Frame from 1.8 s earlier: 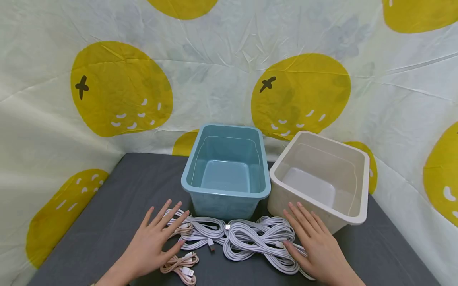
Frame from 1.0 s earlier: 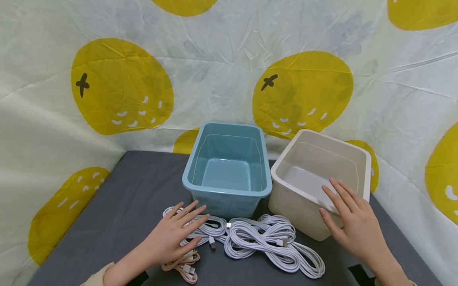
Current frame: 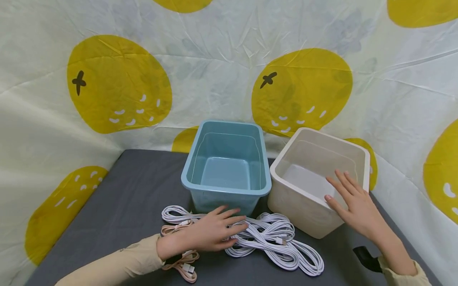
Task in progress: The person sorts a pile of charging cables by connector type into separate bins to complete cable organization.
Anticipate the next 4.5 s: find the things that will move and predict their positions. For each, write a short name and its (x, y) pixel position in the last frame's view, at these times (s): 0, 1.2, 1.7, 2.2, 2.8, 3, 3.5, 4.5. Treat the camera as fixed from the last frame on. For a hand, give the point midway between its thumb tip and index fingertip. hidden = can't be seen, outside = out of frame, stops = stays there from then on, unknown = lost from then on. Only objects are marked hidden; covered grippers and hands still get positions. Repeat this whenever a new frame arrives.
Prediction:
coiled white charging cable: (263, 245) (262, 244) (261, 242) (256, 238) (248, 229) (245, 225) (235, 207) (225, 152)
left hand: (247, 236) (262, 244) (261, 241) (258, 239) (247, 228) (244, 223) (231, 205) (220, 151)

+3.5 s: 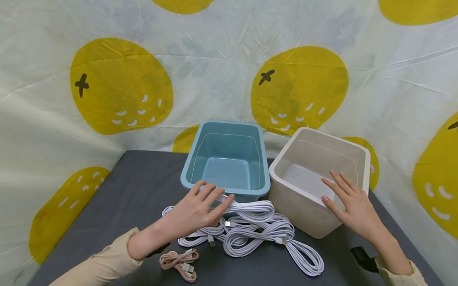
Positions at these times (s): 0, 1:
coiled white charging cable: (235, 207) (226, 154)
left hand: (232, 206) (221, 152)

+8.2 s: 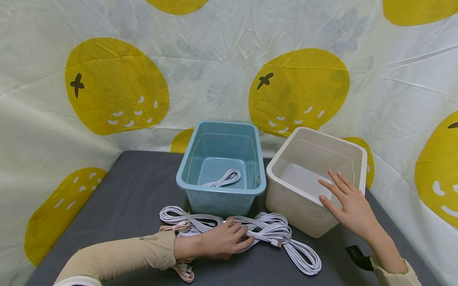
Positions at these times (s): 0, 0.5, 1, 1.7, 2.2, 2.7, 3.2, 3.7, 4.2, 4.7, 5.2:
coiled white charging cable: (255, 236) (254, 237) (254, 236) (254, 234) (252, 231) (252, 226) (249, 219) (247, 205) (240, 179) (231, 153) (230, 140)
left hand: (249, 249) (246, 249) (247, 252) (248, 252) (245, 249) (248, 237) (240, 229) (236, 218) (230, 195) (223, 168) (227, 152)

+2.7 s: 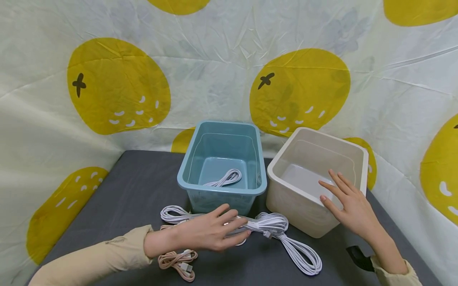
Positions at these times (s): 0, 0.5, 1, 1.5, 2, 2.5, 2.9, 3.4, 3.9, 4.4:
coiled white charging cable: (253, 226) (250, 218) (248, 204) (241, 178) (231, 153) (231, 140) (229, 135) (228, 135) (227, 140) (221, 172)
left hand: (248, 237) (241, 228) (236, 217) (230, 195) (224, 167) (228, 151) (230, 146) (231, 142) stops

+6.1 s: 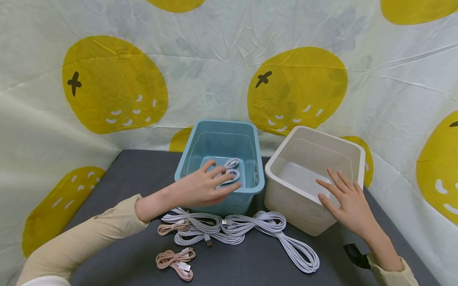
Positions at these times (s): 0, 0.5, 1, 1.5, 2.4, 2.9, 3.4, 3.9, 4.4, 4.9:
coiled white charging cable: (254, 222) (254, 222) (254, 222) (254, 222) (254, 222) (254, 224) (254, 226) (252, 228) (246, 229) (242, 225)
left hand: (237, 192) (243, 221) (253, 230) (258, 235) (258, 237) (258, 239) (259, 239) (255, 233) (249, 230) (244, 223)

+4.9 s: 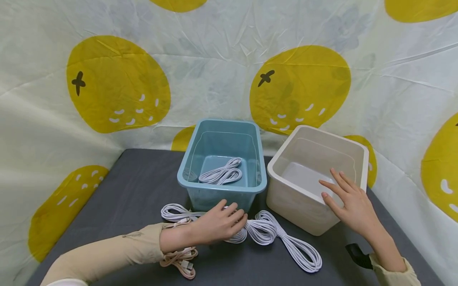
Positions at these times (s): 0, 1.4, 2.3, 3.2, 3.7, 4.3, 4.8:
coiled white charging cable: (245, 224) (229, 190) (217, 144) (222, 128) (224, 124) (223, 170) (223, 170)
left hand: (246, 222) (226, 193) (217, 144) (223, 129) (225, 126) (227, 127) (229, 130)

